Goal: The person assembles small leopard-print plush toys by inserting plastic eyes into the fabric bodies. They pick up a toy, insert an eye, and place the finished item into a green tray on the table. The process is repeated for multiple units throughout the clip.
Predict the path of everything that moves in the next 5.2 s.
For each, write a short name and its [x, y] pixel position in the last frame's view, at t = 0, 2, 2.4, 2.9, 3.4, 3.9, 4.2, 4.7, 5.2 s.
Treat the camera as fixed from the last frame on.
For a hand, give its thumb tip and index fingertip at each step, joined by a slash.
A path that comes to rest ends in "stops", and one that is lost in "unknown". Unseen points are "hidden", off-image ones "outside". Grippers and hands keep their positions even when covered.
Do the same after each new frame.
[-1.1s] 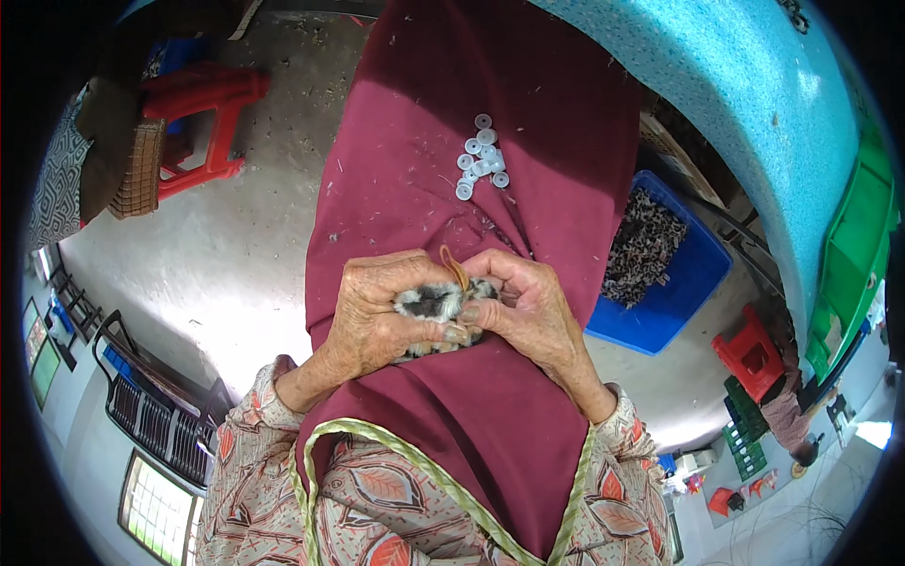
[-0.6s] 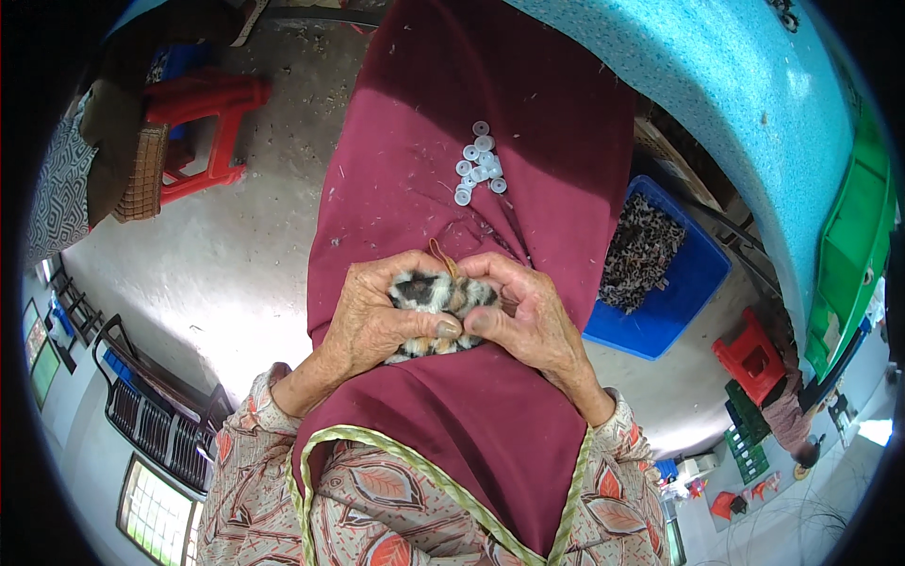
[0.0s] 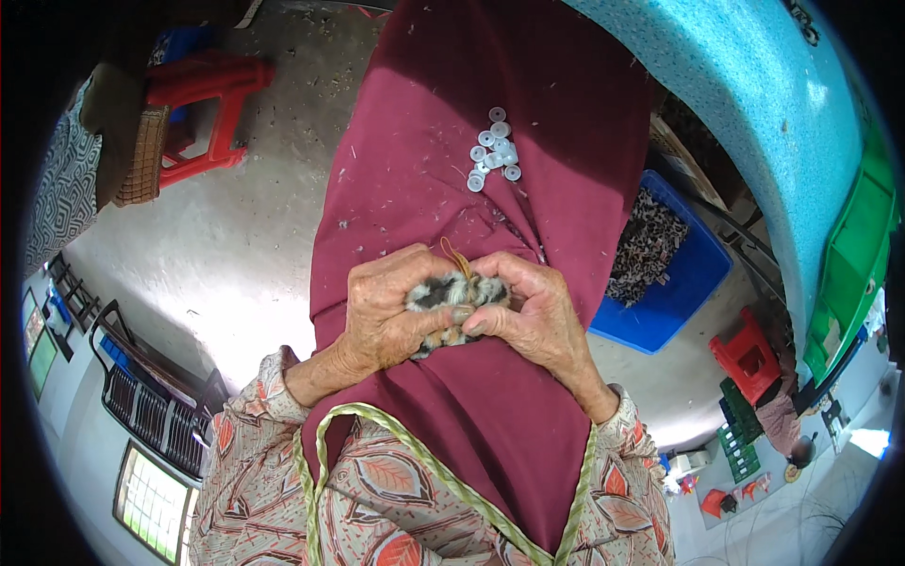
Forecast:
leopard-print plush toy: [452, 307] [463, 272] [461, 277] [458, 282] [438, 272] [444, 263] [442, 256] [438, 257] [451, 249]
black plastic toy eye: hidden hidden hidden hidden hidden hidden [783, 26] [810, 76] [540, 255]
left hand: [472, 317]/[454, 274] [469, 282]/[476, 257] [470, 287]/[479, 256] [466, 289]/[471, 256] [440, 278]/[451, 241] [446, 261]/[456, 226] [443, 255]/[453, 225] [443, 259]/[450, 214] [461, 252]/[465, 218]
right hand: [465, 312]/[464, 279] [505, 226]/[493, 231] [507, 230]/[493, 249] [495, 231]/[482, 251] [591, 187]/[593, 179] unknown

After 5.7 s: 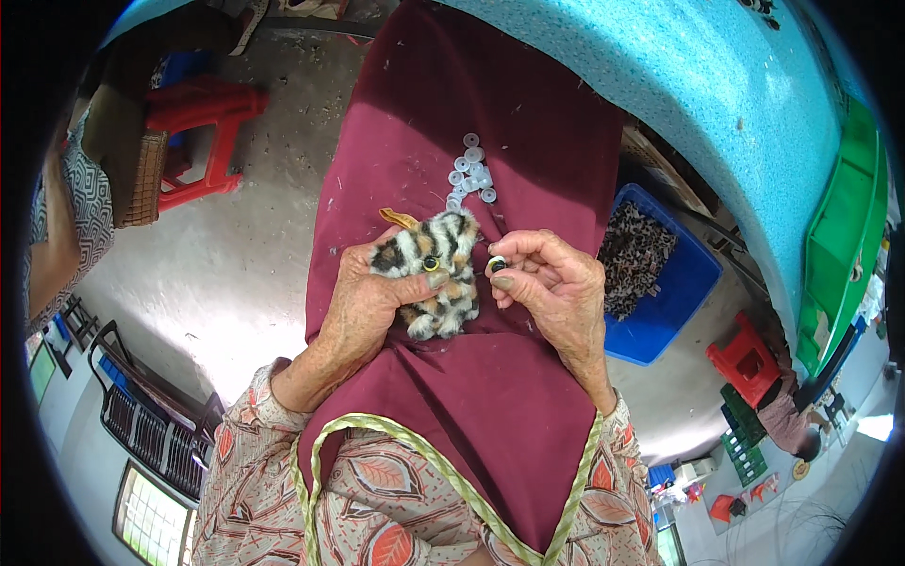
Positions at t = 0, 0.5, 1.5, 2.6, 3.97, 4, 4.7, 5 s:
leopard-print plush toy: [436, 273] [434, 272] [436, 283] [433, 278] [449, 292] [449, 292] [461, 309] [448, 356]
black plastic toy eye: [496, 266] [469, 285] [474, 245] [495, 271] [472, 295] [473, 295] hidden hidden
left hand: [445, 276]/[446, 242] [441, 275]/[439, 243] [443, 277]/[449, 245] [440, 269]/[448, 244] [466, 298]/[465, 276] [467, 299]/[466, 276] [471, 331]/[464, 294] [448, 346]/[458, 320]
right hand: [495, 277]/[495, 249] [477, 292]/[475, 267] [471, 251]/[471, 233] [496, 279]/[499, 254] [482, 300]/[488, 289] [483, 299]/[489, 289] [486, 291]/[477, 265] [475, 328]/[486, 309]

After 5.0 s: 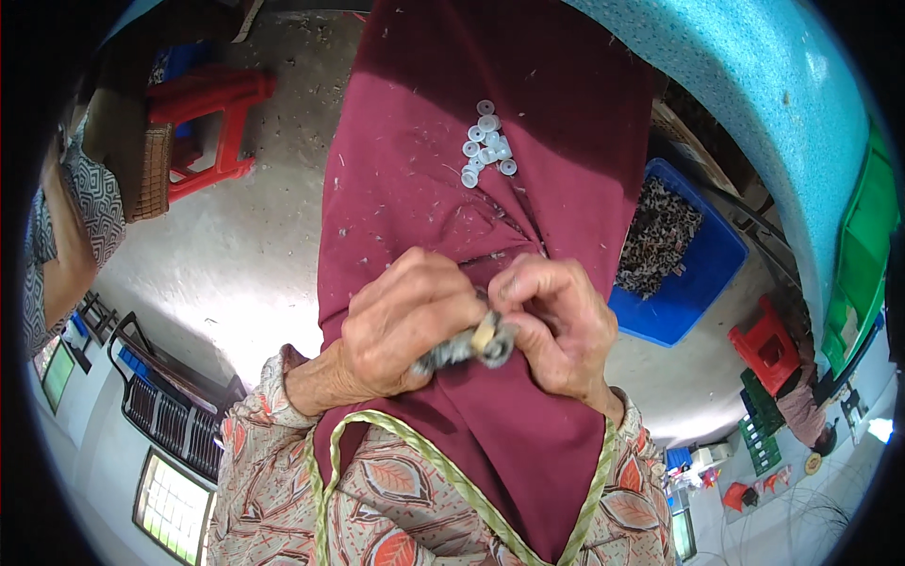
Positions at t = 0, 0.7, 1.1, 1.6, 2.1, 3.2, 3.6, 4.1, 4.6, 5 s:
leopard-print plush toy: [467, 345] [456, 367] [450, 359] [435, 353] [434, 333] [438, 294] [453, 302] [447, 294] [458, 280] [459, 292]
translucent plastic washer: [508, 167] [508, 167] [508, 167] [510, 171] [448, 294] hidden hidden hidden hidden hidden
left hand: [467, 334]/[478, 307] [459, 360]/[463, 355] [452, 368]/[451, 364] [433, 364]/[433, 365] [428, 340]/[430, 333] [450, 293]/[444, 252] [468, 312]/[452, 261] [463, 292]/[449, 249] [430, 262]/[455, 248] [433, 284]/[464, 254]
right hand: [496, 313]/[509, 293] [486, 349]/[501, 335] [523, 178]/[525, 165] [515, 168]/[518, 144] [465, 297]/[468, 240] [465, 313]/[486, 257] [454, 328]/[480, 281] [454, 306]/[477, 273] [492, 263]/[488, 245] [491, 267]/[492, 252]

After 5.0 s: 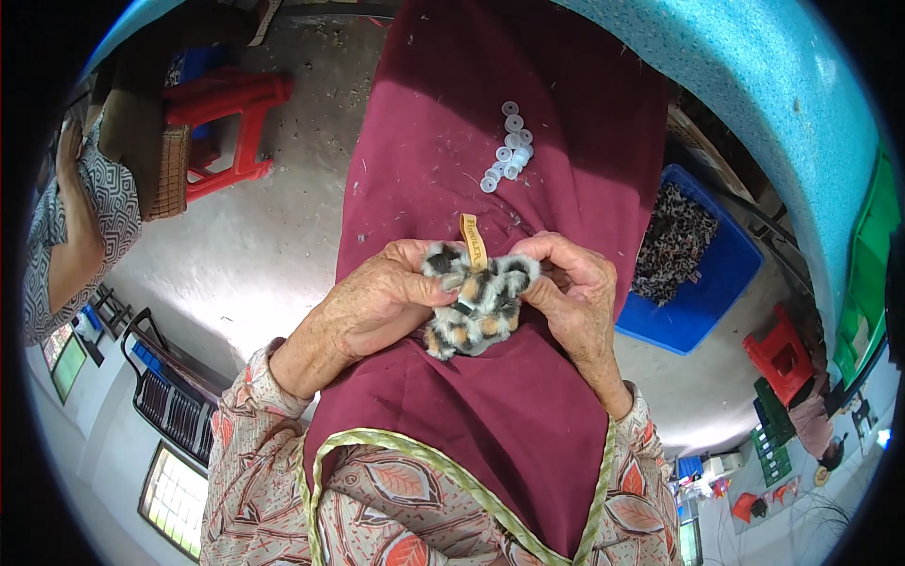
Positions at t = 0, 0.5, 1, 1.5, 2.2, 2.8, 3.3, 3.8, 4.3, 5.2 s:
leopard-print plush toy: [477, 299] [488, 293] [480, 292] [481, 303] [487, 301] [459, 288] [455, 272] [445, 270] [459, 267] [462, 276]
black plastic toy eye: hidden hidden hidden [523, 290] [531, 285] [492, 268] [486, 251] hidden hidden hidden
left hand: [451, 290]/[482, 261] [468, 298]/[488, 270] [477, 292]/[491, 260] [459, 325]/[491, 276] [471, 287]/[497, 272] [442, 279]/[469, 247] [435, 260]/[458, 231] [421, 259]/[450, 229] [434, 240]/[463, 231] [484, 302]/[462, 253]
right hand: [509, 274]/[510, 259] [522, 252]/[507, 248] [494, 245]/[486, 236] [502, 237]/[495, 213] [504, 232]/[503, 204] [618, 191]/[617, 186] unknown

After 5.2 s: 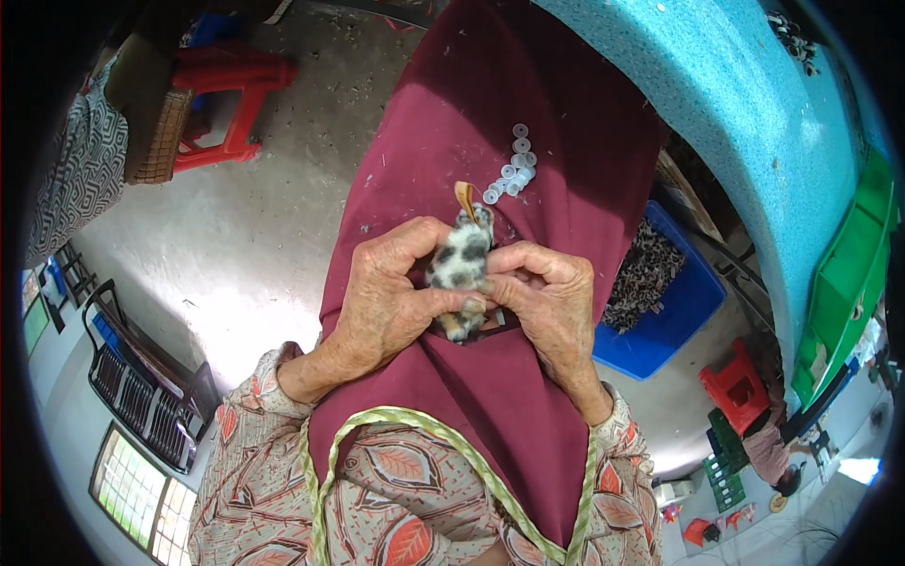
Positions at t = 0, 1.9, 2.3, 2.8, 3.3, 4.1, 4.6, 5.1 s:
leopard-print plush toy: [461, 276] [458, 359] [456, 371] [454, 356] [452, 347] [462, 320] [463, 300] [486, 306]
translucent plastic washer: [491, 197] [484, 223] [453, 327] [447, 322] [451, 310] hidden hidden hidden
left hand: [479, 302]/[465, 255] [433, 367]/[432, 355] [430, 367]/[436, 351] [433, 353]/[438, 335] [447, 339]/[442, 316] [452, 324]/[453, 292] [449, 300]/[447, 277] [432, 364]/[474, 291]
right hand: [485, 280]/[480, 268] [493, 224]/[491, 210] [462, 334]/[450, 312] [462, 333]/[448, 309] [471, 321]/[459, 306] [450, 347]/[479, 300] [484, 314]/[484, 282] [511, 253]/[500, 243]

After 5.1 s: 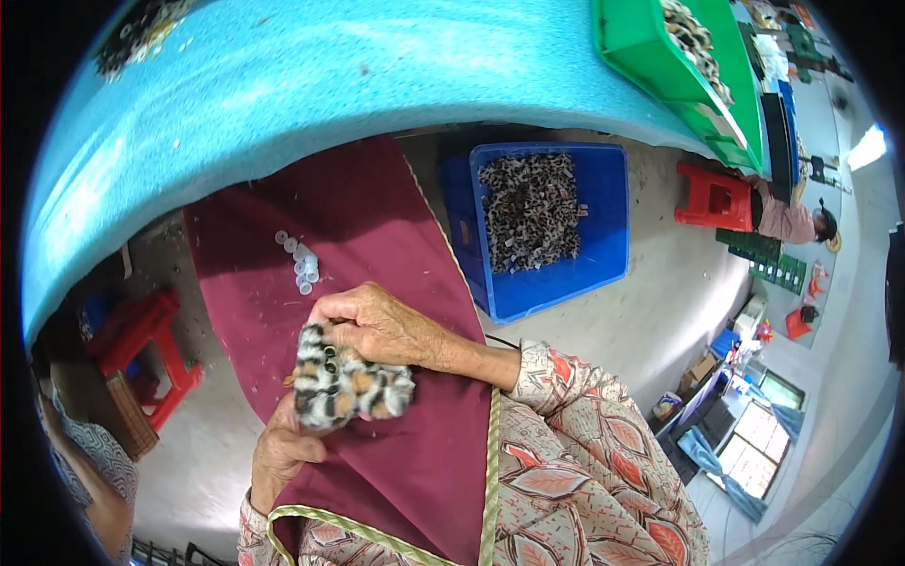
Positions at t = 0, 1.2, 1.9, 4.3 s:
leopard-print plush toy: hidden [760, 39] [320, 287] [282, 296]
left hand: [332, 451]/[340, 375] [290, 328]/[283, 305] [244, 267]/[264, 252] [204, 297]/[234, 274]
right hand: [331, 333]/[320, 333] [782, 34]/[785, 24] [309, 198]/[308, 196] [310, 284]/[306, 258]

